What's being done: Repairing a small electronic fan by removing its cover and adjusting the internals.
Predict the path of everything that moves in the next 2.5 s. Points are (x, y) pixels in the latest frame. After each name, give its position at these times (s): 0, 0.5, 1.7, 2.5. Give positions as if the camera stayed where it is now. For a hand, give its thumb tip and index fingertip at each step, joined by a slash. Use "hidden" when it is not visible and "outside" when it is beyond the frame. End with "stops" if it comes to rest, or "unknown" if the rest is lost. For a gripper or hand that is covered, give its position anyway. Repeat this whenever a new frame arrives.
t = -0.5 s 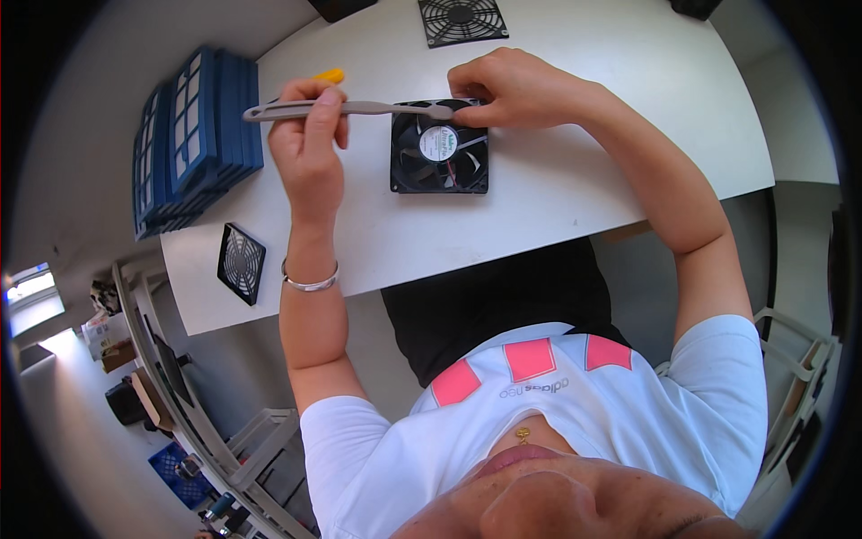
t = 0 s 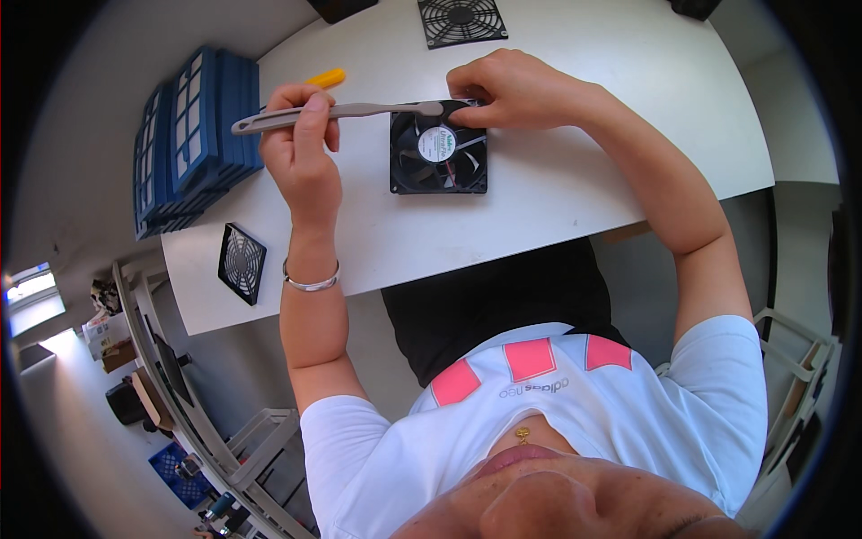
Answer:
gray long-handled cleaning brush: (339, 110) (364, 109) (374, 111) (374, 114)
left hand: (315, 96)/(332, 100) (341, 90)/(357, 99) (339, 86)/(356, 93) (337, 86)/(351, 92)

